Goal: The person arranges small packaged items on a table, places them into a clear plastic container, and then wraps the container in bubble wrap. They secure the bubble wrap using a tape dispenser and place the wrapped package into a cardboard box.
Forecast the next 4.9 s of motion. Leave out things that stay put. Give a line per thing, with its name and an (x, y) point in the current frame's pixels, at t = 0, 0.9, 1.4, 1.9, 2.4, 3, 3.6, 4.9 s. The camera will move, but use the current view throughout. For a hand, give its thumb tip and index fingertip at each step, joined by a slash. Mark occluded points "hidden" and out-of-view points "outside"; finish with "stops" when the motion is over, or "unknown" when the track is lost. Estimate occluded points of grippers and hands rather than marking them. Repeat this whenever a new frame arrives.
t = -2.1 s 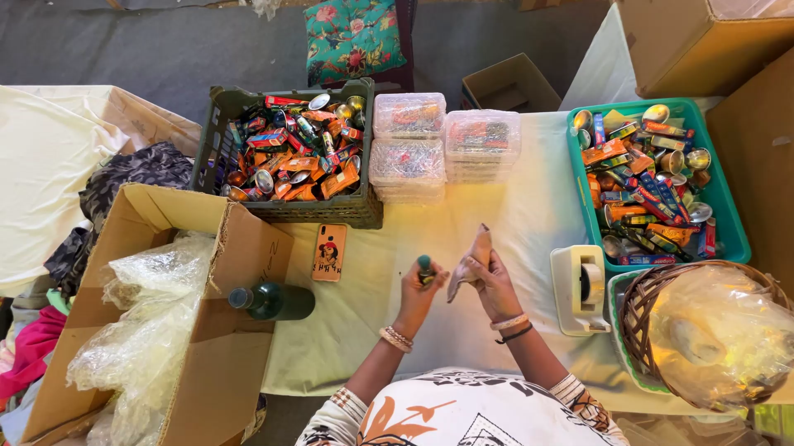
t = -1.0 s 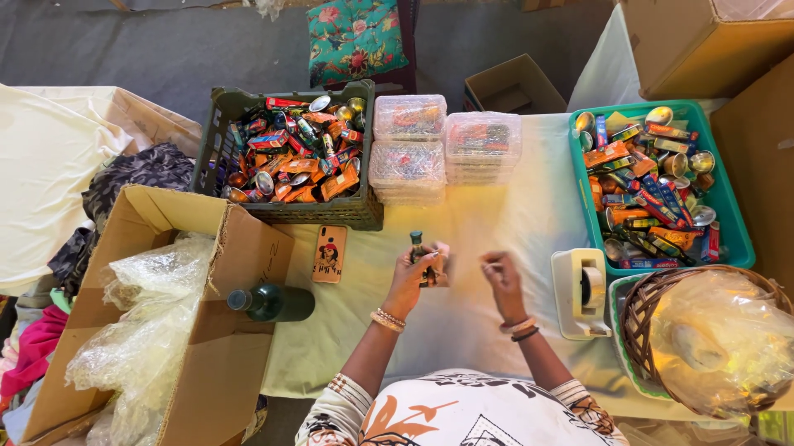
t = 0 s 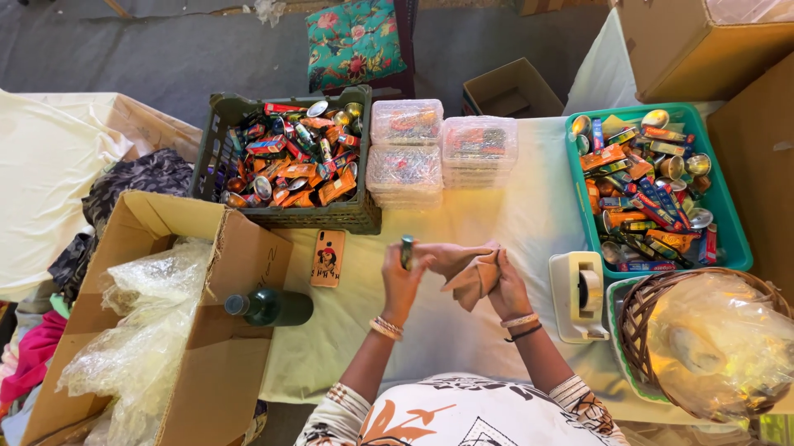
pinkish-brown wiping cloth: (464, 269) (465, 276) (453, 283) (436, 234) (452, 258) (454, 312) (508, 313) (417, 243)
small dark green bottle: (407, 251) (430, 246) (431, 238) (436, 249) (441, 260) (431, 270) (422, 267) (422, 267)
left hand: (431, 254)/(414, 245) (432, 251)/(423, 249) (436, 245)/(429, 237) (443, 266)/(446, 248) (441, 255)/(454, 248) (435, 255)/(435, 260) (417, 242)/(413, 235) (412, 250)/(428, 236)
right hand: (507, 249)/(486, 246) (496, 276)/(499, 271) (475, 261)/(448, 255) (441, 256)/(434, 240) (451, 269)/(452, 248) (455, 287)/(449, 300) (525, 291)/(514, 289) (421, 251)/(416, 227)

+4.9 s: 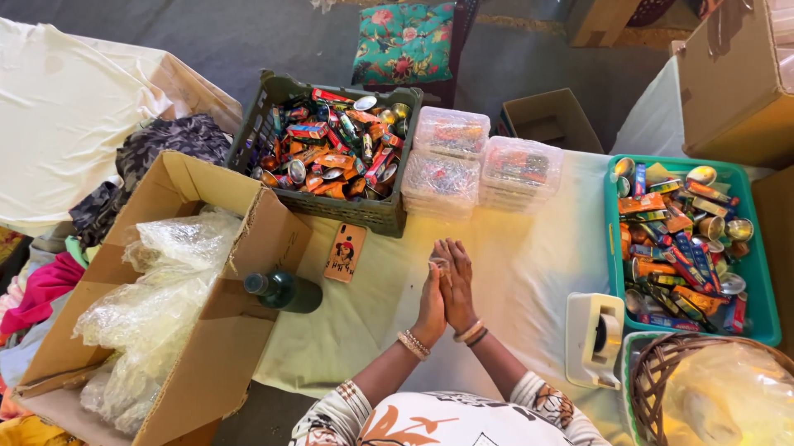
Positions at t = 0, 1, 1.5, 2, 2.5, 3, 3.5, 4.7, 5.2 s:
pinkish-brown wiping cloth: (439, 263) (479, 334) (500, 342) (500, 340) (484, 309) (465, 360) (473, 357) (507, 359) (506, 354)
small red and blue toothpaste box: (378, 166) (378, 166) (378, 166) (386, 161) (428, 289) (452, 322) (463, 322) (481, 307) (481, 307)
left hand: (431, 268)/(448, 256) (433, 268)/(428, 272) (406, 259)/(405, 248) (384, 174)/(376, 168) (417, 276)/(416, 270) (445, 302)/(443, 298) (463, 307)/(456, 308) (386, 169)/(379, 156) (378, 162)/(377, 154)
right hand: (442, 271)/(441, 246) (483, 316)/(482, 313) (503, 325)/(506, 324) (503, 324)/(506, 322) (491, 309)/(489, 308) (468, 326)/(452, 327) (469, 337)/(470, 317) (518, 339)/(514, 334) (516, 335)/(513, 330)

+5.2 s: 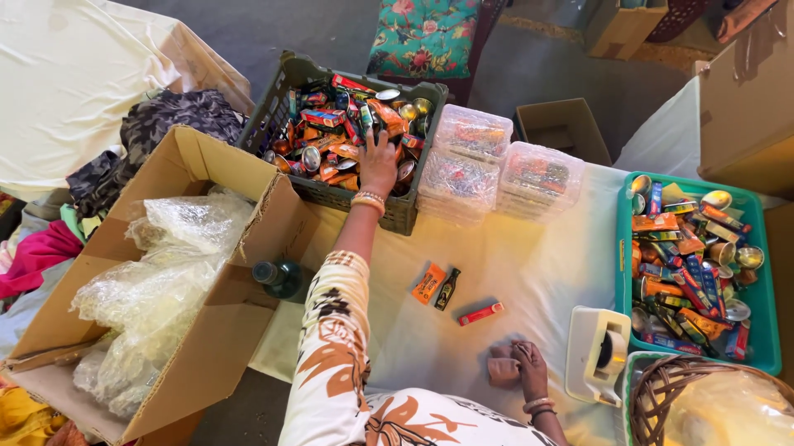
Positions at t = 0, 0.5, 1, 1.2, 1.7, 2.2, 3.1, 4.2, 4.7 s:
pinkish-brown wiping cloth: (504, 365) (504, 366) (503, 367) (497, 372) (496, 370) (500, 371) (434, 305) (480, 366) (484, 343)
small round brown cup: (406, 170) (406, 170) (406, 170) (406, 170) (412, 167) (402, 210) (462, 315) (467, 305) (468, 298)
left hand: (391, 158)/(390, 149) (375, 165)/(363, 166) (377, 169)/(365, 158) (376, 181)/(367, 176) (410, 182)/(415, 159) (401, 222)/(400, 188) (461, 327)/(462, 305) (468, 311)/(473, 296) (437, 317)/(430, 289)
right hand: (516, 347)/(513, 341) (516, 347)/(513, 341) (516, 348)/(514, 344) (511, 351)/(514, 346) (510, 350)/(514, 345) (517, 348)/(516, 345) (485, 300)/(463, 285) (492, 337)/(493, 324) (492, 319)/(504, 302)

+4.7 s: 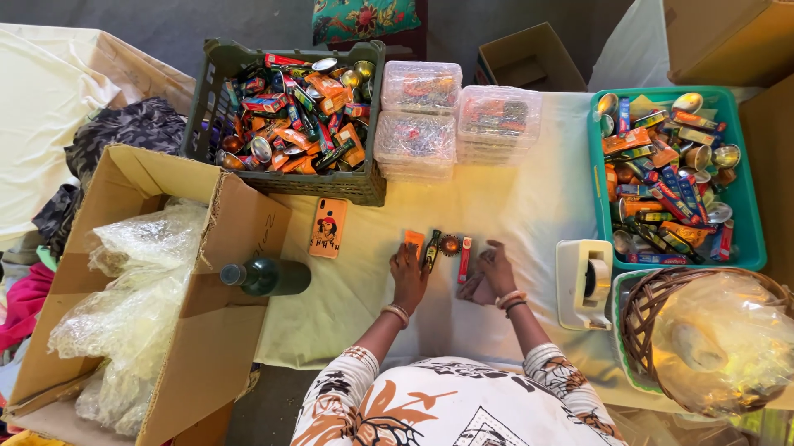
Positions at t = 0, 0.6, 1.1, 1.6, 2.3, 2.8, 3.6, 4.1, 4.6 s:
pinkish-brown wiping cloth: (476, 284) (504, 268) stops
small clear plastic bag: hidden hidden hidden hidden (717, 260) (518, 264) (465, 263) (442, 286) (426, 282)
whitish oval weight: (695, 343) (695, 343) (694, 334) (713, 348) (710, 344) (693, 335) stops
left hand: (426, 268)/(413, 243) (429, 272)/(419, 246) (550, 286)/(563, 278) (679, 317)/(706, 307) (677, 263)/(679, 259) (521, 255)/(522, 252) (435, 260)/(428, 260) (421, 282)/(420, 279) (401, 282)/(404, 283)
right hand: (479, 259)/(489, 241) (598, 292)/(602, 285) (676, 329)/(717, 322) (688, 342)/(722, 338) (689, 339)/(725, 336) (600, 287)/(599, 277) (499, 264)/(507, 253) (474, 280)/(464, 278) (465, 260)/(464, 255)

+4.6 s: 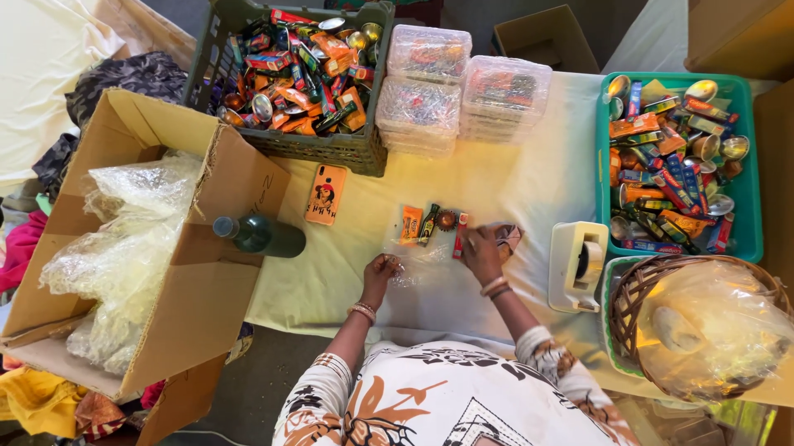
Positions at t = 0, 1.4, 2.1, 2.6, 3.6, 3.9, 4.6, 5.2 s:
small dark green bottle: (428, 224) (444, 268) (425, 261) (426, 264) (417, 263) (424, 265) stops
small red and blue toothpaste box: (460, 234) (460, 234) (460, 234) (460, 234) (465, 233) (483, 235) (477, 262) (475, 247)
left hand: (395, 259)/(398, 260) (409, 262)/(407, 251) (399, 240)/(398, 238) (401, 235)/(400, 235) (400, 258)/(395, 237) (406, 262)/(404, 238) stops
right hand: (460, 240)/(460, 235) (459, 273)/(463, 262) (451, 269)/(445, 256) (452, 271)/(446, 261) (483, 241)/(484, 230) (493, 248)/(494, 242) (492, 270)/(489, 256) (490, 257)/(486, 243)

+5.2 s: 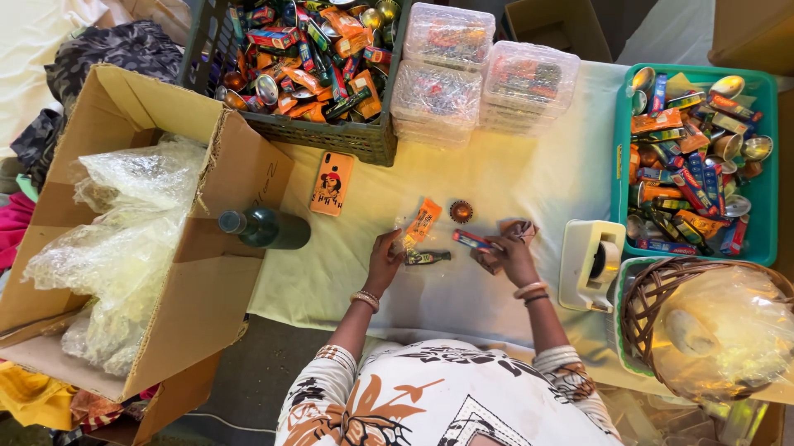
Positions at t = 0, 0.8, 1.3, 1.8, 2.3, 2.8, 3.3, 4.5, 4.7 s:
orange sachet: (423, 221) (423, 221) (423, 221) (423, 221) (423, 221) (419, 214) (485, 247) (412, 235) (413, 236)
small red and blue toothpaste box: (474, 242) (468, 248) (426, 247) (422, 253) (427, 257) (424, 254) stops
right hand: (489, 252)/(485, 238) (488, 250)/(480, 243) (447, 247)/(453, 234) (436, 260)/(437, 243) (470, 225)/(470, 221) (436, 212)/(430, 202) (500, 242)/(505, 236) (465, 218)/(471, 194) (462, 228)/(466, 204)

